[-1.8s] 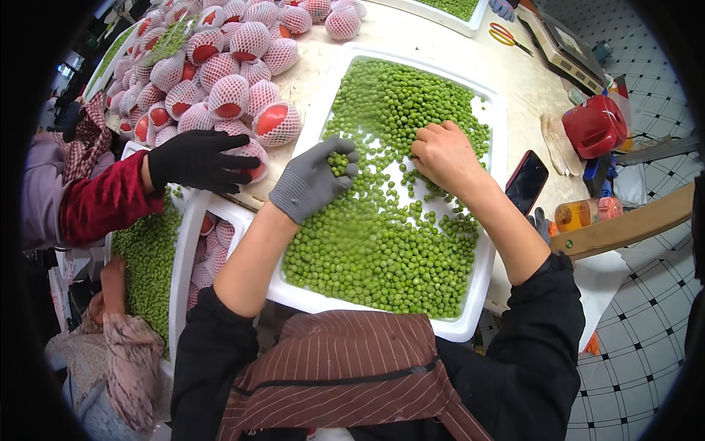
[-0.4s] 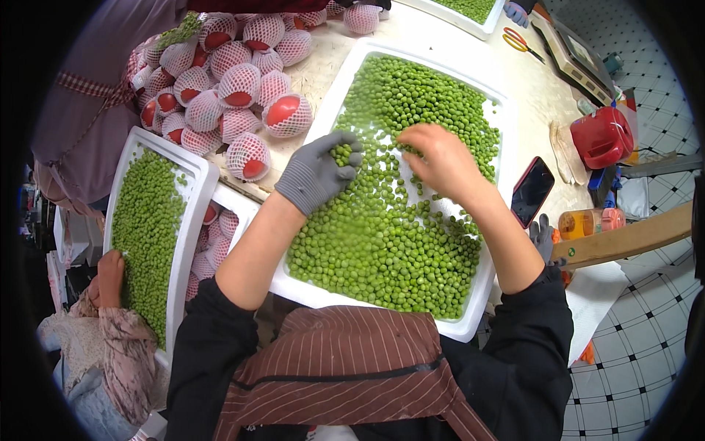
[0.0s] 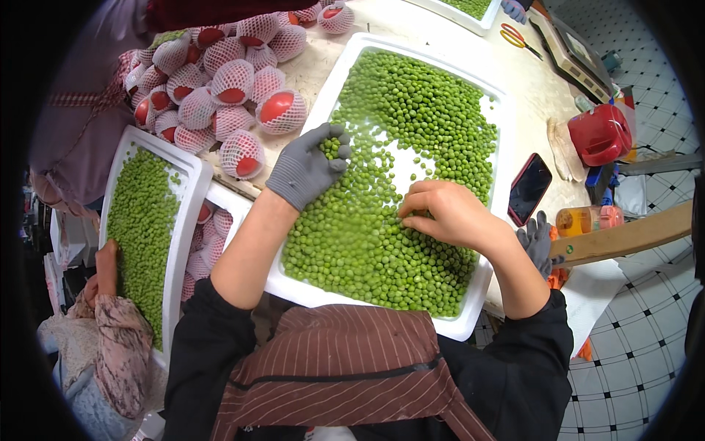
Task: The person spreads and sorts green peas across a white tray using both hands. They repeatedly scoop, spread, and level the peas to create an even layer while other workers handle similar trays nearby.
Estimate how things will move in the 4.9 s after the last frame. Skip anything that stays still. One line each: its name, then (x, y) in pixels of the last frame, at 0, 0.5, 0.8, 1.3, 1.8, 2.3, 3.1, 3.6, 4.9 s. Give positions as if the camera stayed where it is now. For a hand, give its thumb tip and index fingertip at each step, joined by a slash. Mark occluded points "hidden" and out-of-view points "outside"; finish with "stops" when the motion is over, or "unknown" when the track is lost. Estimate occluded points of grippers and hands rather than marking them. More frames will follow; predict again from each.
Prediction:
handful of green peas: (331, 148) (330, 149) (334, 152) (353, 161) (350, 160) (353, 162) (335, 145) (335, 146) (326, 145)
loose green peas: (388, 198) (388, 198) (388, 201) (388, 202) (394, 194) (397, 190) (389, 169) (388, 181) (391, 195)
left hand: (329, 126)/(338, 130) (329, 125)/(337, 132) (332, 127)/(344, 133) (352, 134)/(371, 142) (353, 137)/(363, 143) (356, 136)/(366, 144) (332, 124)/(341, 127) (332, 124)/(340, 127) (324, 123)/(335, 127)
right hand: (410, 217)/(407, 212) (415, 140)/(409, 138) (406, 133)/(409, 134) (399, 131)/(400, 128) (419, 144)/(421, 150) (416, 146)/(420, 149) (354, 209)/(352, 177) (360, 211)/(360, 172) (410, 147)/(405, 136)

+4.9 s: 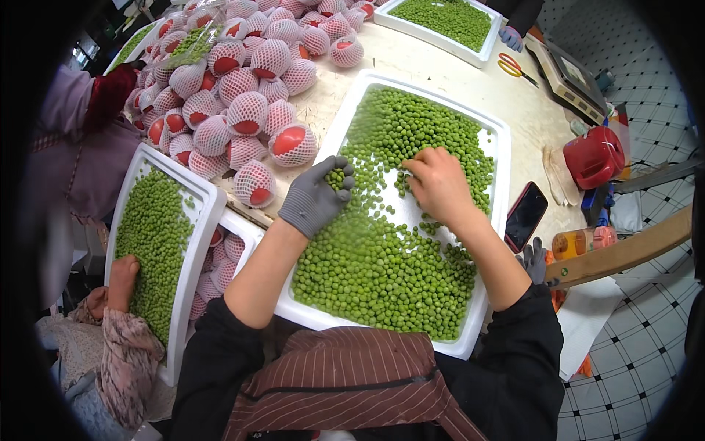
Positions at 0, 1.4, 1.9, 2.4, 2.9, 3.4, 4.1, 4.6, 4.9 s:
left hand: (333, 157)/(343, 161) (332, 157)/(344, 162) (344, 160)/(361, 164) (332, 155)/(343, 160) (334, 156)/(344, 160) (335, 155)/(345, 160) (333, 156)/(344, 158) (331, 154)/(340, 159) (328, 153)/(338, 158)
right hand: (412, 181)/(408, 170) (414, 175)/(416, 175) (392, 172)/(392, 166) (379, 207)/(383, 198) (399, 149)/(395, 151) (393, 149)/(392, 149) (374, 153)/(372, 152) (372, 153)/(372, 155) (368, 147)/(365, 147)

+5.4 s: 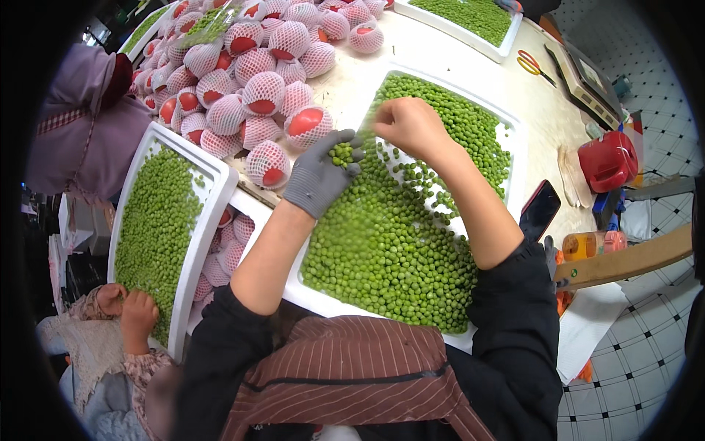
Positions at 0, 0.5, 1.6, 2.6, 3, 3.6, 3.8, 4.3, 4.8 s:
handful of green peas: (342, 154) (330, 156) (328, 154) (330, 152) (331, 151) (191, 57) hidden hidden hidden
left hand: (338, 129)/(351, 133) (331, 134)/(336, 137) (327, 131)/(334, 135) (326, 128)/(337, 131) (324, 131)/(334, 130) (182, 45)/(189, 44) outside (206, 2)/outside (337, 114)/(350, 120)
right hand: (379, 130)/(378, 127) (375, 161)/(376, 161) (370, 143)/(369, 143) (373, 142)/(376, 139) (353, 144)/(354, 134) (429, 148)/(428, 142) (433, 151)/(431, 146) (426, 152)/(424, 146) (377, 248)/(373, 221)

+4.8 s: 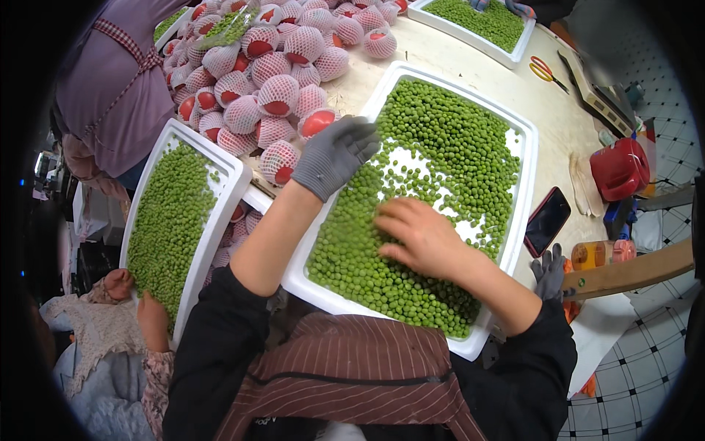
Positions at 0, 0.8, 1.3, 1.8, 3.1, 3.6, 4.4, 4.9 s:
left hand: (347, 117)/(360, 123) (336, 130)/(352, 135) (322, 130)/(330, 144) (334, 131)/(346, 140) (319, 126)/(321, 146) (318, 126)/(323, 147) (348, 134)/(356, 151) (338, 135)/(343, 151)
right hand: (382, 248)/(379, 222) (398, 153)/(399, 152) (402, 160)/(403, 156) (396, 166)/(397, 163) (373, 270)/(382, 222) (434, 176)/(434, 172) (413, 177)/(413, 156) (363, 120)/(364, 110)

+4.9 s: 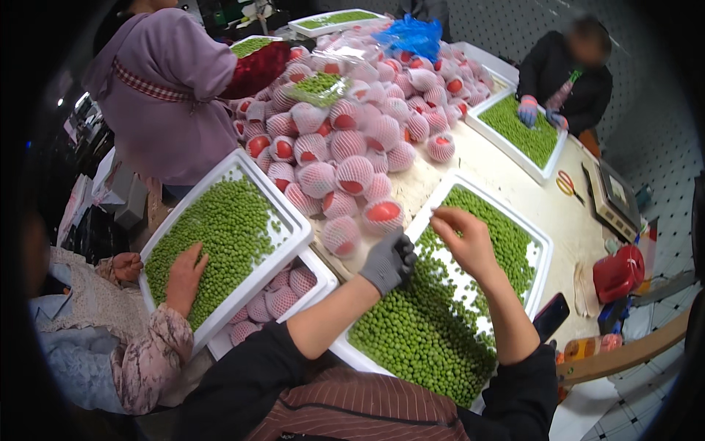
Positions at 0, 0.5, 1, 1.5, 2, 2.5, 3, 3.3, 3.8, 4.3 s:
clear plastic clamshell box of peas: (319, 84) (333, 84) (471, 108) (564, 223) (560, 224) stops
loose green peas: (446, 303) (446, 303) (446, 303) (446, 303) (446, 303) (455, 301) (456, 298) (460, 301) (460, 300) (466, 305)
left hand: (399, 226)/(400, 241) (409, 254)/(426, 249) (402, 229)/(401, 245) (405, 232)/(405, 249) (407, 233)/(408, 250) (431, 223)/(430, 238) (420, 225)/(420, 239) (417, 223)/(417, 237) stops
right hand: (430, 223)/(431, 213) (338, 90)/(345, 95) (502, 134)/(502, 138) (573, 238)/(571, 240) (569, 247)/(570, 246) (455, 281)/(465, 256) (412, 322)/(424, 282) (417, 353)/(428, 311) (413, 330)/(433, 288) (410, 355)/(415, 325)

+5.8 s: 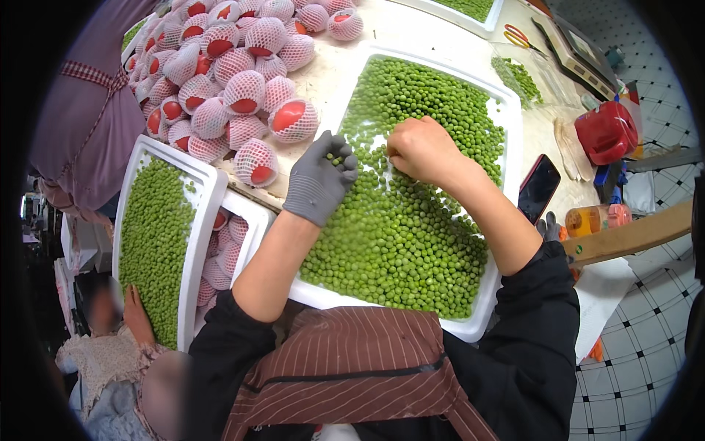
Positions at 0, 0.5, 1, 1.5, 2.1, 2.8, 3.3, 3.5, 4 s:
loose green peas: (405, 201) (413, 198) (419, 195) (418, 198) (416, 220) (418, 198) (417, 191) stops
left hand: (326, 131)/(340, 141) (343, 138)/(353, 149) (380, 145)/(391, 158) (388, 160)/(401, 174) (409, 163)/(427, 176) (364, 142)/(373, 153) (349, 136)/(360, 143) (342, 134)/(352, 141) (338, 135)/(347, 139)
right hand: (398, 155)/(398, 153) (462, 181)/(464, 166) (363, 270)/(375, 223) (459, 235)/(463, 235) (436, 201)/(437, 193) (459, 226)/(462, 218) (357, 261)/(373, 199) (361, 261)/(361, 209) (354, 280)/(353, 222)

